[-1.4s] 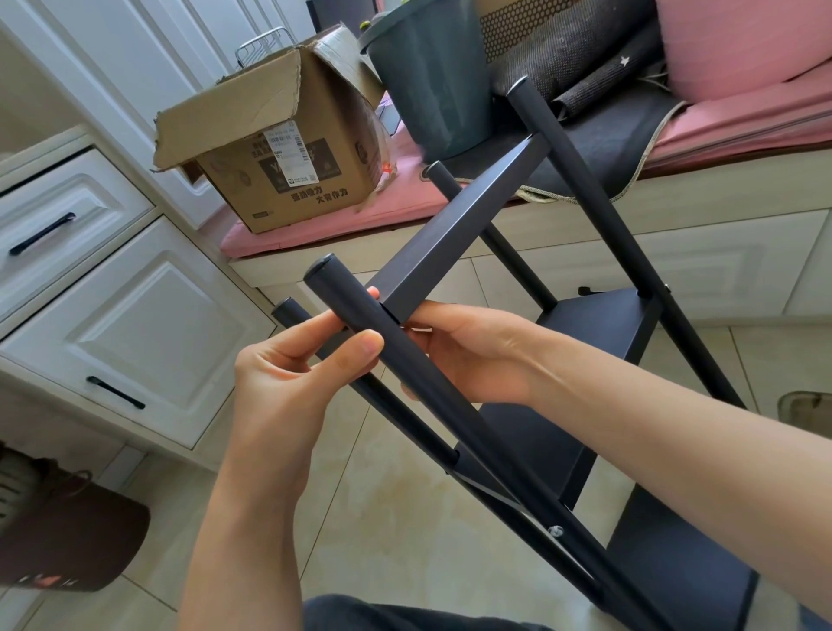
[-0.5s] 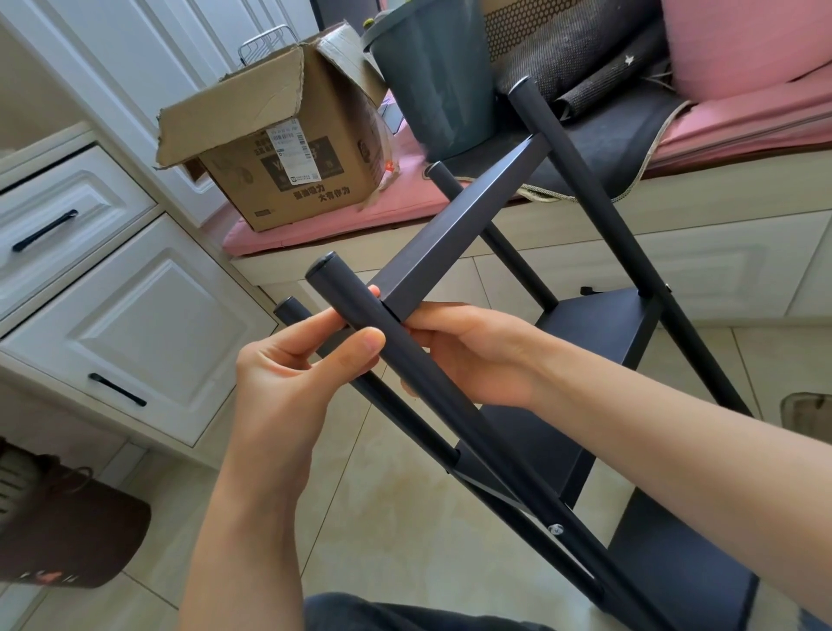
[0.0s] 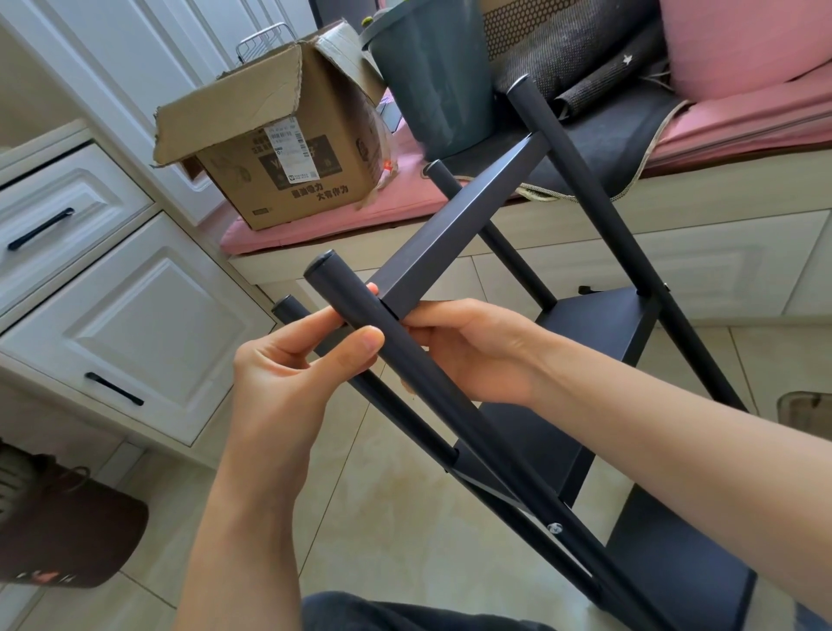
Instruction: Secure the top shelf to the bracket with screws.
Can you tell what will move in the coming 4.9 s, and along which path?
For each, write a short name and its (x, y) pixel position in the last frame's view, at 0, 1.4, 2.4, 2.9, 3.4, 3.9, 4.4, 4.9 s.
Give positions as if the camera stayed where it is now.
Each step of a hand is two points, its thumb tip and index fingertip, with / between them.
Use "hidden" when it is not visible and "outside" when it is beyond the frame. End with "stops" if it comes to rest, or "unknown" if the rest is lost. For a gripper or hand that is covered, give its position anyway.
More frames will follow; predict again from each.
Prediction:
black three-tier shelf rack: (530, 423) (536, 422) (535, 423) (534, 424) (535, 427) (533, 428) (526, 424) (530, 394)
left hand: (377, 340)/(370, 295) (382, 344)/(369, 281) (380, 340)/(369, 280) (381, 339)/(369, 282) (383, 341)/(371, 283) (380, 339)/(370, 281) (375, 329)/(361, 276) (387, 333)/(366, 276)
right hand: (386, 311)/(364, 311) (387, 303)/(365, 306) (387, 303)/(363, 312) (384, 302)/(365, 306) (381, 300)/(374, 329) (383, 303)/(377, 320) (384, 305)/(358, 309) (423, 234)/(418, 246)

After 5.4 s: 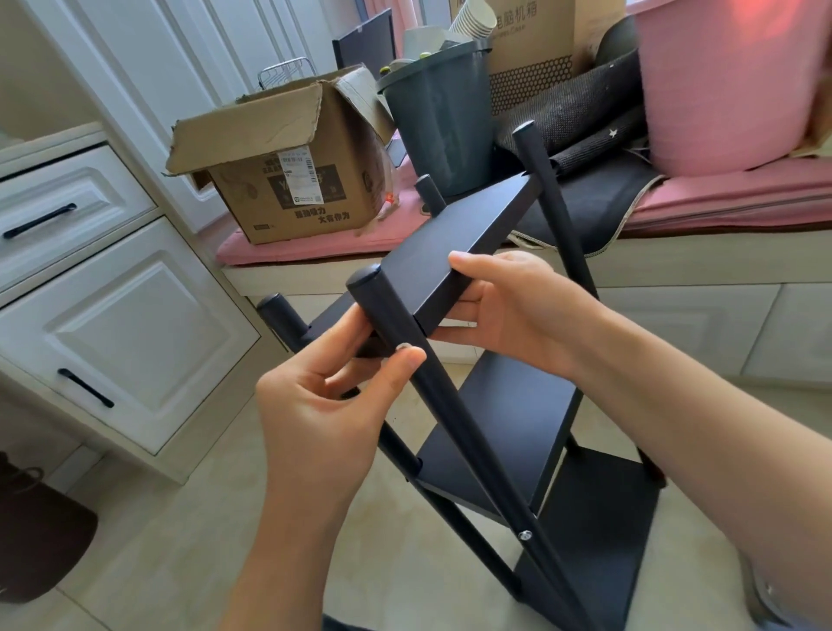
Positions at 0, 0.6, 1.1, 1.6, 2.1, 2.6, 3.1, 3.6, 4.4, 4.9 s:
black three-tier shelf rack: (494, 410) (537, 357) (527, 368) (527, 370) (556, 383) (567, 374) (516, 365) (505, 368) (536, 360) (535, 361)
left hand: (418, 351)/(376, 291) (583, 336)/(558, 252) (349, 254)/(342, 229) (413, 277)/(449, 294) (452, 297)/(453, 265) (464, 318)/(502, 295) (544, 280)/(565, 244) (558, 262)/(532, 221) (467, 235)/(464, 235) (474, 246)/(452, 250)
right hand: (440, 263)/(417, 274) (540, 219)/(545, 260) (575, 203)/(545, 240) (577, 228)/(547, 251) (588, 213)/(571, 242) (718, 210)/(722, 235) (641, 233)/(627, 267) (626, 233)/(605, 260) (578, 234)/(593, 239) (580, 250)/(606, 243)

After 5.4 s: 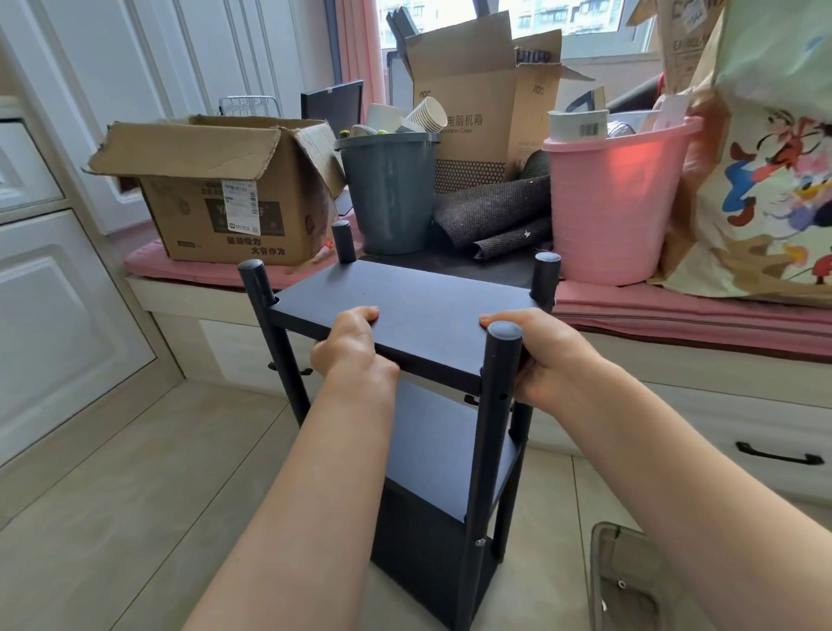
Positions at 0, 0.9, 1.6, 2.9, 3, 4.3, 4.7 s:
black three-tier shelf rack: (424, 429) (435, 455) (435, 416) (555, 448) (556, 450) hidden hidden
left hand: (391, 312)/(366, 314) (499, 368)/(492, 328) (581, 363)/(543, 321) (605, 351)/(552, 329) (607, 353)/(556, 332) unknown
right hand: (477, 333)/(490, 334) (515, 347)/(489, 358) (620, 376)/(600, 384) outside outside outside (596, 627)/outside

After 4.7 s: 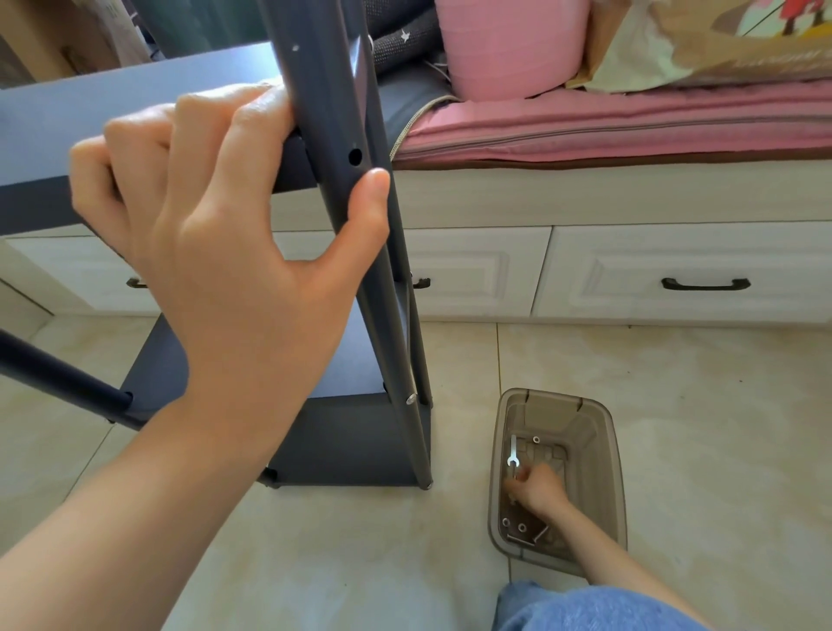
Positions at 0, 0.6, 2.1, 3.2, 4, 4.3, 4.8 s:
black three-tier shelf rack: hidden (175, 345) (101, 345) (59, 322) (57, 318) (56, 326) (63, 330)
small silver screw: hidden (536, 478) (375, 156) (345, 176) (326, 179) (336, 181) (325, 176)
right hand: (507, 483)/(518, 491) (540, 469)/(544, 470) (380, 159)/(389, 183) (355, 203)/(342, 167) (331, 215)/(339, 192) (338, 216)/(352, 196) (318, 201)/(324, 182)

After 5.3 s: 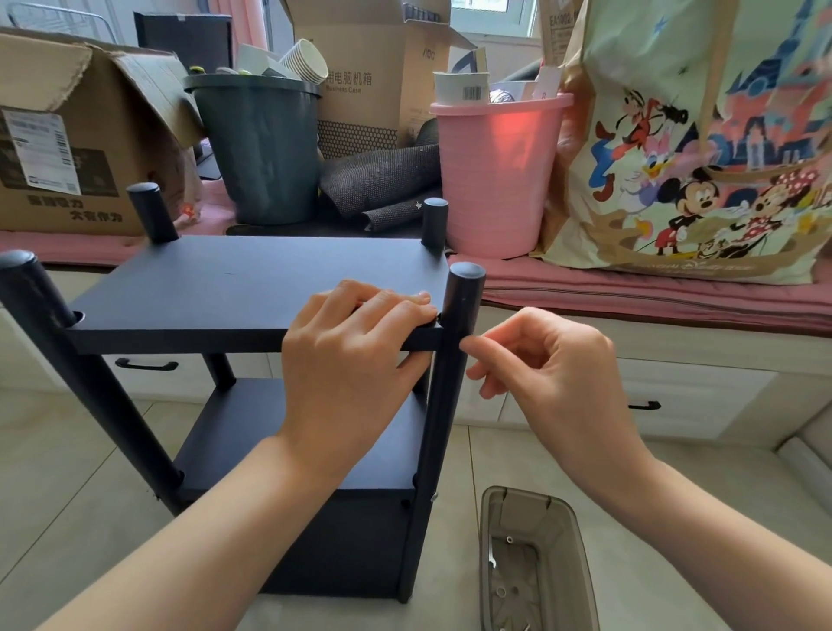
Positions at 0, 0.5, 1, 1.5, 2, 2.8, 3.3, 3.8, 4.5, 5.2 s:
black three-tier shelf rack: (266, 410) (264, 408) (268, 410) (278, 414) (282, 419) (279, 425) (277, 430) (250, 450) (285, 460) (384, 434)
left hand: (422, 319)/(414, 308) (423, 318)/(415, 309) (430, 318)/(419, 307) (438, 369)/(417, 416) (425, 320)/(449, 325) (443, 343)/(456, 328) (364, 347)/(392, 333) (312, 411)/(220, 325) (325, 419)/(320, 345) (399, 375)/(378, 317)
right hand: (461, 341)/(474, 354) (466, 351)/(471, 344) (467, 343)/(472, 353) (466, 343)/(473, 341) (458, 355)/(474, 342) (457, 348)/(463, 352) (385, 381)/(410, 270) (330, 433)/(341, 303) (366, 367)/(367, 314) (515, 461)/(508, 456)

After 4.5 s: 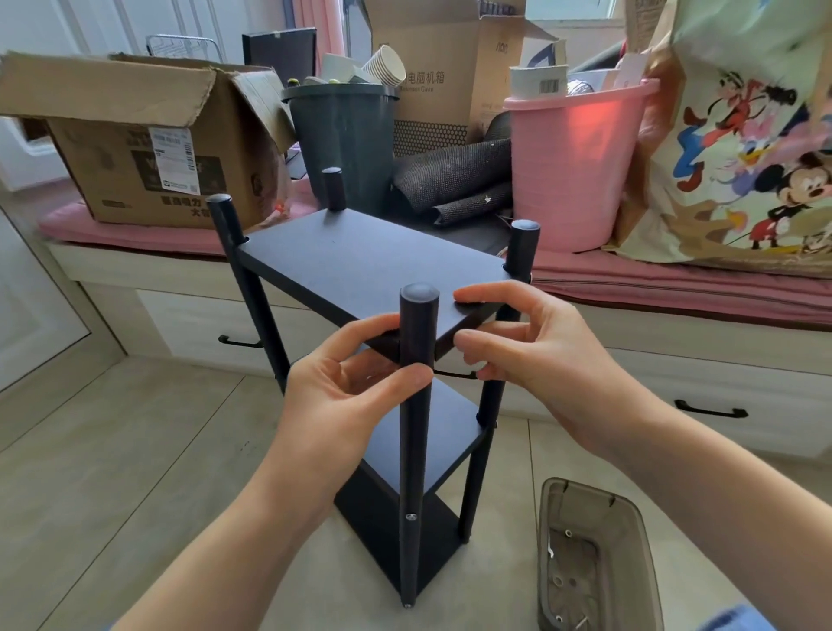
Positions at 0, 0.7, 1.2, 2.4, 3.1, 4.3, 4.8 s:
black three-tier shelf rack: (390, 410) (470, 397) (493, 390) (486, 388) (484, 389) (435, 475) (287, 464)
translucent plastic hardware bin: (595, 557) (595, 557) (595, 557) (556, 553) (577, 577) stops
small metal nut: hidden hidden hidden hidden hidden (527, 385) (407, 445)
left hand: (427, 376)/(421, 317) (487, 346)/(468, 296) (517, 340)/(480, 289) (506, 341)/(494, 295) (505, 341)/(493, 296) (481, 357)/(453, 311) (143, 280)/(145, 252)
right hand: (455, 340)/(456, 294) (584, 445)/(576, 440) (577, 594)/(571, 595) (498, 617)/(493, 613) (488, 617)/(488, 613) (531, 384)/(519, 385) (412, 446)/(405, 446)

